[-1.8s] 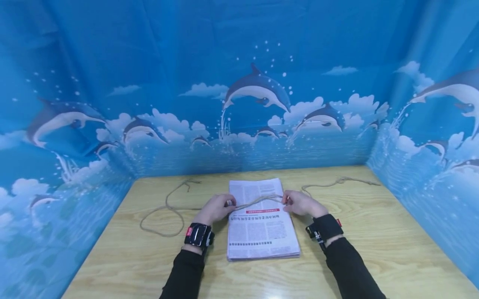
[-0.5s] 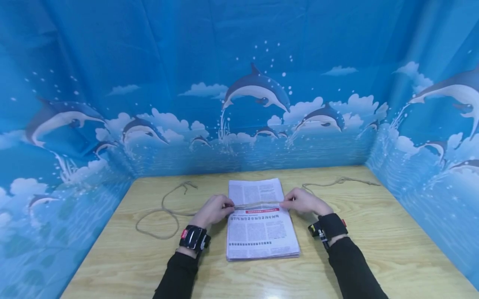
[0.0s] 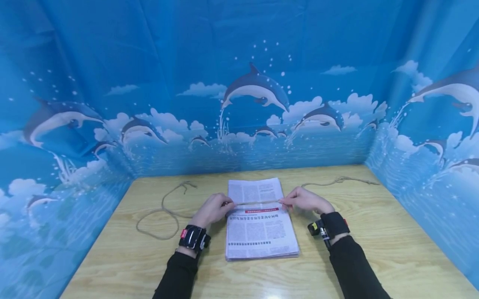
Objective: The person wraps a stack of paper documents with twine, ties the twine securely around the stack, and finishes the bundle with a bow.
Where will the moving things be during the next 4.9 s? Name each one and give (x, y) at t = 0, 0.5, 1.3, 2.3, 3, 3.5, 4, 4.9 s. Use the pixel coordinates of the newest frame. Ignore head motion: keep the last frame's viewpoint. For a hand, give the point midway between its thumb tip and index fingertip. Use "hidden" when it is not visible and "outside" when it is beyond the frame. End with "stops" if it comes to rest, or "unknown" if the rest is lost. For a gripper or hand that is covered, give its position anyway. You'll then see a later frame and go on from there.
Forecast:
left hand: (235, 207) (226, 211) (237, 206) (237, 212) (237, 214) (241, 225) (243, 224) (240, 218)
right hand: (283, 206) (286, 206) (281, 201) (281, 208) (279, 207) (279, 206) (272, 198) (283, 206)

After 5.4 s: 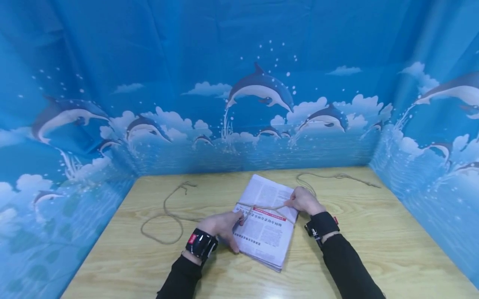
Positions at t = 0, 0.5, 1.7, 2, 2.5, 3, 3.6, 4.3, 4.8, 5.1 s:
left hand: (239, 239) (229, 220) (225, 213) (220, 221) (223, 210) (220, 214) (222, 217) (223, 217) (224, 215) (221, 212)
right hand: (288, 205) (298, 212) (302, 208) (304, 209) (304, 209) (304, 210) (301, 204) (299, 211) stops

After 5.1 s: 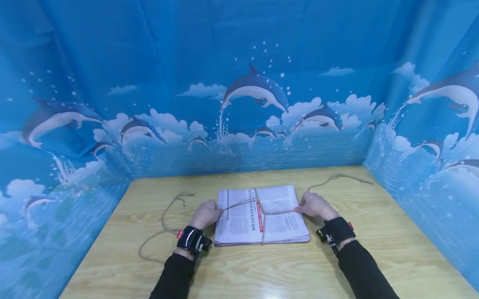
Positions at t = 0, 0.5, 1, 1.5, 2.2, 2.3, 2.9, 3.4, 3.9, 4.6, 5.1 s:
stack of folded newspapers: (260, 215) (261, 214) (260, 213) (261, 209) (259, 193) (259, 186) (260, 203) (259, 211) stops
length of brown twine: (262, 208) (262, 208) (262, 208) (265, 205) (262, 188) (261, 189) (259, 202) (257, 211) stops
left hand: (218, 214) (219, 207) (221, 208) (223, 202) (221, 188) (220, 189) (218, 200) (216, 209) (215, 211) (213, 210) (207, 214)
right hand: (297, 212) (298, 211) (298, 211) (297, 210) (295, 186) (297, 182) (298, 196) (297, 206) (299, 205) (299, 203) (304, 205)

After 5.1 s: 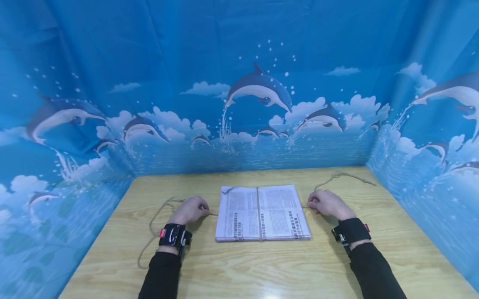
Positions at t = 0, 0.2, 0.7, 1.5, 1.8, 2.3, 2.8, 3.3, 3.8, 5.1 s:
length of brown twine: (259, 212) (259, 212) (259, 212) (259, 212) (259, 212) (258, 212) (259, 213) (313, 193) (310, 195) (308, 192)
left hand: (209, 213) (203, 213) (205, 198) (222, 180) (228, 171) (257, 134) (288, 119) (311, 151) (313, 178) (316, 181)
right hand: (306, 205) (312, 204) (309, 190) (326, 152) (331, 151) (332, 153) (332, 152) (339, 149) (341, 150) (340, 154)

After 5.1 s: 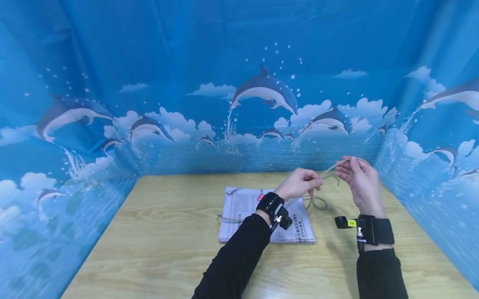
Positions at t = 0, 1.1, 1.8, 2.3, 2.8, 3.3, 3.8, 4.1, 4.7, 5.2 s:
length of brown twine: (313, 195) (265, 216) (264, 215) (264, 210) (264, 210) (264, 206) stops
left hand: (321, 184) (248, 167) (222, 182) (217, 202) (221, 215) (221, 216) (220, 208) (221, 208) (219, 207) (214, 205)
right hand: (345, 157) (301, 199) (311, 200) (318, 203) (299, 203) (300, 205) (300, 205) (300, 205) (302, 199) (314, 203)

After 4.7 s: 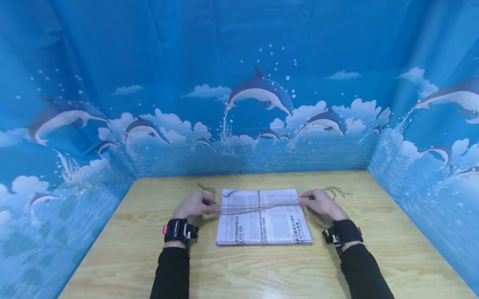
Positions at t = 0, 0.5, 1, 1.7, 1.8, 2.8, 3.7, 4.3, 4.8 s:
left hand: (216, 209) (211, 207) (214, 204) (233, 202) (233, 200) (232, 207) (244, 206) (250, 203) (251, 207)
right hand: (298, 200) (310, 203) (293, 203) (295, 199) (296, 198) (298, 204) stops

